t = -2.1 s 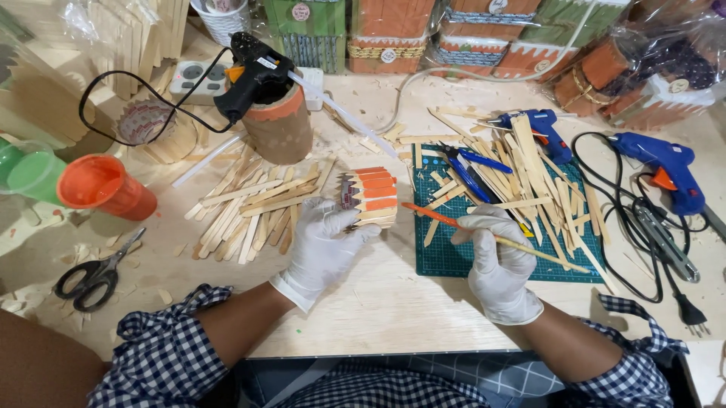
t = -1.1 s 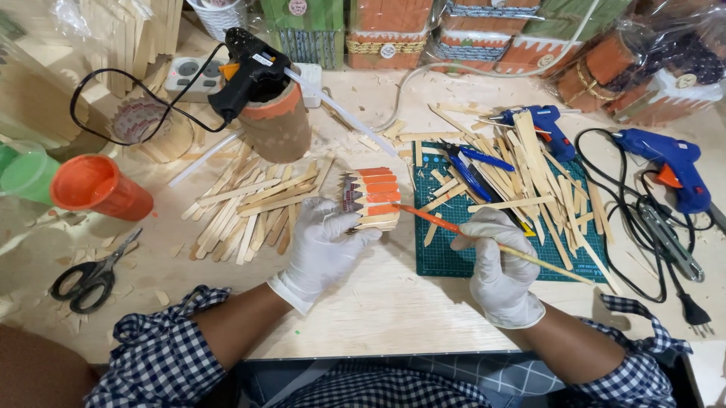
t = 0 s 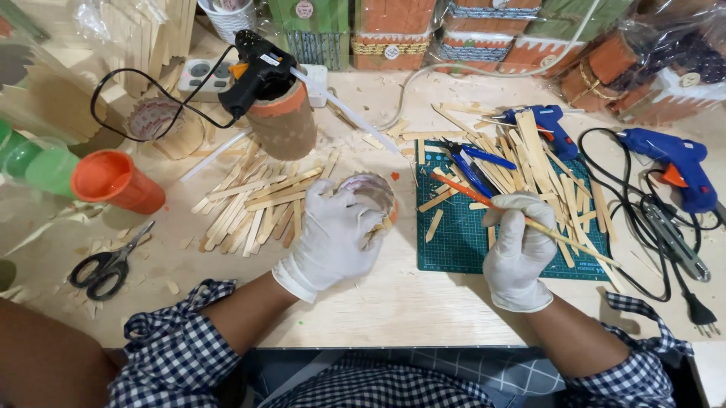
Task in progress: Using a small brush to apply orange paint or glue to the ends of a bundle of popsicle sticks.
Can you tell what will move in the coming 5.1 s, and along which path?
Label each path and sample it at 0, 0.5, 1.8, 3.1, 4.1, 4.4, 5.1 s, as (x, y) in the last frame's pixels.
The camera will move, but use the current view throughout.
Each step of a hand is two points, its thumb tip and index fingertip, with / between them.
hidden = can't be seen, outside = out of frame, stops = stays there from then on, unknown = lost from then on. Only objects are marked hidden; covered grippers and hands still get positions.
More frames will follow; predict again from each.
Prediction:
orange-stained paintbrush: (522, 218) (539, 222) (538, 210) (368, 258) (403, 223) (399, 255) (400, 287)
orange plastic paint cup: (118, 182) (118, 182) (136, 183) (338, 279) (340, 277) (337, 276) (334, 275)
left hand: (383, 230)/(380, 221) (334, 214)/(299, 176) (169, 165)/(114, 161) (367, 271)/(338, 250) (366, 273)/(340, 245) (360, 271)/(334, 245) (361, 268)/(334, 244)
right hand: (511, 212)/(496, 204) (536, 212)/(527, 209) (527, 203)/(526, 198) (341, 274)/(341, 265) (371, 234)/(372, 242) (366, 275)/(361, 260) (362, 298)/(381, 277)

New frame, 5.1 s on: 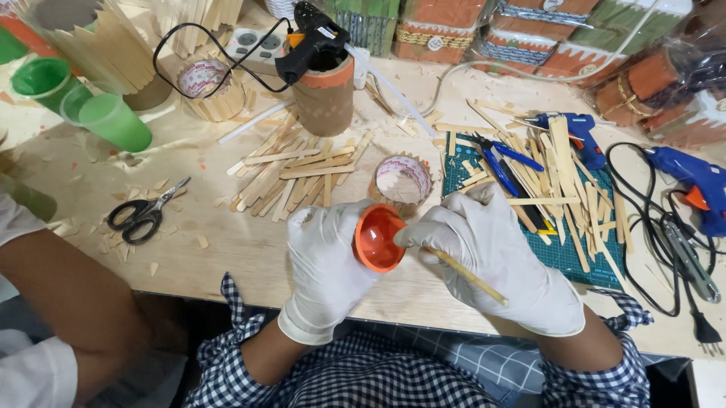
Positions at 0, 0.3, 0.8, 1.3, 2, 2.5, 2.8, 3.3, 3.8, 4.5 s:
round popsicle-stick holder, partly painted orange: (403, 184) (403, 184) (403, 184) (403, 184) (403, 184) (403, 184) (403, 184) (403, 184) (403, 184) (416, 171)
orange-stained paintbrush: (442, 256) (440, 263) (449, 256) (477, 176) (577, 148) (579, 147) (574, 144) (588, 150) (598, 148) (596, 191)
orange plastic paint cup: (380, 238) (377, 235) (370, 231) (345, 217) (155, 120) (164, 114) (167, 117) (173, 118) stops
left hand: (400, 238)/(379, 212) (401, 239)/(375, 215) (401, 236)/(371, 209) (372, 223)/(349, 190) (191, 113)/(142, 98) (155, 102)/(142, 106) (160, 101)/(143, 107) (211, 132)/(168, 123) (368, 209)/(360, 185) (427, 201)/(423, 186)
right hand: (407, 262)/(423, 247) (408, 257)/(426, 249) (429, 242)/(407, 236) (475, 178)/(445, 192) (590, 144)/(555, 137) (596, 144)/(566, 137) (595, 142)/(564, 130) (608, 147)/(576, 136) (619, 147)/(595, 133) (600, 187)/(577, 177)

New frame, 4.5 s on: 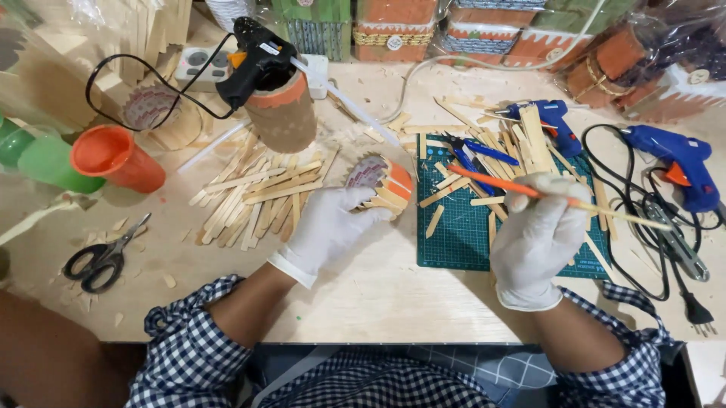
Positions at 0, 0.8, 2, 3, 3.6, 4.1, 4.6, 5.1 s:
orange-stained paintbrush: (558, 198) (475, 235) (476, 240) (483, 244) (488, 245) (501, 245) stops
right hand: (562, 194)/(538, 184) (457, 228)/(446, 218) (454, 229)/(446, 219) (464, 232)/(457, 223) (465, 233)/(455, 226) (481, 234)/(462, 229) (472, 237)/(456, 231) (474, 236)/(460, 233)

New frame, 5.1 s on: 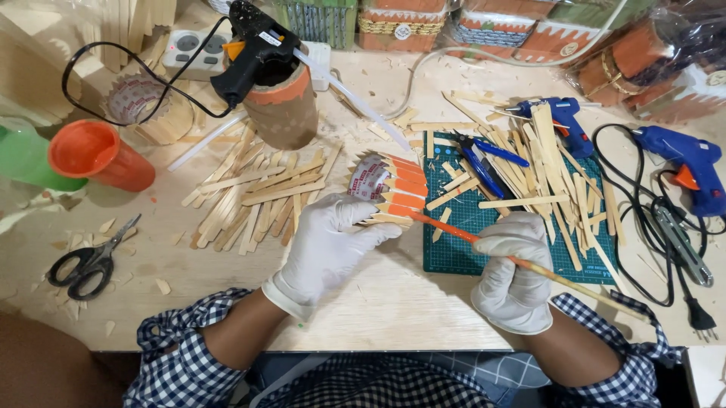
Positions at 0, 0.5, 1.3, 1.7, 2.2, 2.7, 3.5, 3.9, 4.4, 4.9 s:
round popsicle-stick holder, partly painted orange: (388, 189) (388, 189) (390, 189) (390, 189) (391, 191) (391, 191) (392, 192) (377, 196) (381, 207) (382, 215)
orange-stained paintbrush: (524, 264) (527, 268) (532, 274) (537, 274) (544, 272) (549, 274) (537, 277) (555, 267) (570, 271) (573, 270)
left hand: (408, 226)/(399, 208) (405, 226)/(397, 209) (407, 229)/(398, 209) (410, 226)/(401, 207) (410, 230)/(401, 212) (407, 228)/(399, 211) (409, 228)/(400, 211) (395, 227)/(383, 205) (396, 249)/(381, 231) (370, 208)/(360, 199)
right hand: (496, 250)/(479, 244) (496, 255)/(476, 248) (506, 264)/(486, 257) (515, 266)/(498, 254) (518, 260)/(498, 252) (526, 262)/(507, 253) (511, 265)/(494, 257) (533, 253)/(522, 246) (548, 255)/(535, 244) (547, 252)/(526, 241)

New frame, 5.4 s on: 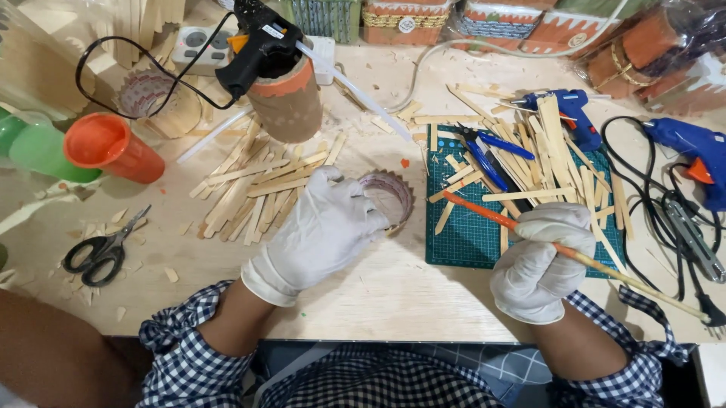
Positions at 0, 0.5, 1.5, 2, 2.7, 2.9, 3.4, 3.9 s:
round popsicle-stick holder, partly painted orange: (381, 202) (381, 204) (368, 214) (368, 211) (361, 202) stops
orange-stained paintbrush: (569, 253) (568, 256) (512, 262) (519, 254) (459, 276) (451, 277) stops
left hand: (365, 223)/(374, 229) (363, 215)/(370, 230) (354, 217)/(360, 208) (352, 209)/(357, 207) (355, 191)/(341, 208) (356, 194)/(351, 203) (356, 197)/(358, 201) (356, 195)/(359, 202)
right hand: (544, 237)/(526, 229) (541, 238)/(524, 229) (484, 254)/(471, 239) (492, 243)/(479, 230) (439, 270)/(428, 258) (431, 277)/(419, 259) (421, 269)/(412, 256) (421, 266)/(412, 255)

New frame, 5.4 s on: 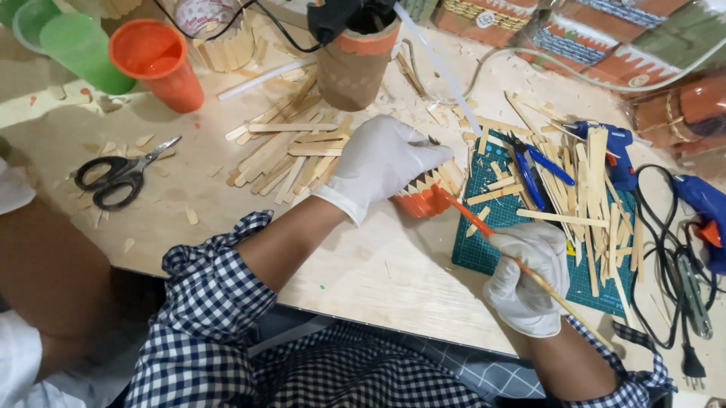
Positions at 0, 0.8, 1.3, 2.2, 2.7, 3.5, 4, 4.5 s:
orange-stained paintbrush: (521, 265) (515, 267) (515, 268) (516, 265) (523, 273) (524, 266) (530, 267) (535, 272)
left hand: (454, 157)/(429, 151) (459, 158)/(437, 160) (457, 160)/(439, 163) (460, 161)/(441, 162) (458, 162)/(441, 164) stops
right hand: (504, 254)/(497, 237) (497, 250)/(487, 238) (498, 257)/(483, 242) (495, 250)/(482, 235) (499, 256)/(485, 244) (501, 247)/(492, 233) (504, 243)/(497, 231) (506, 251)/(496, 238)

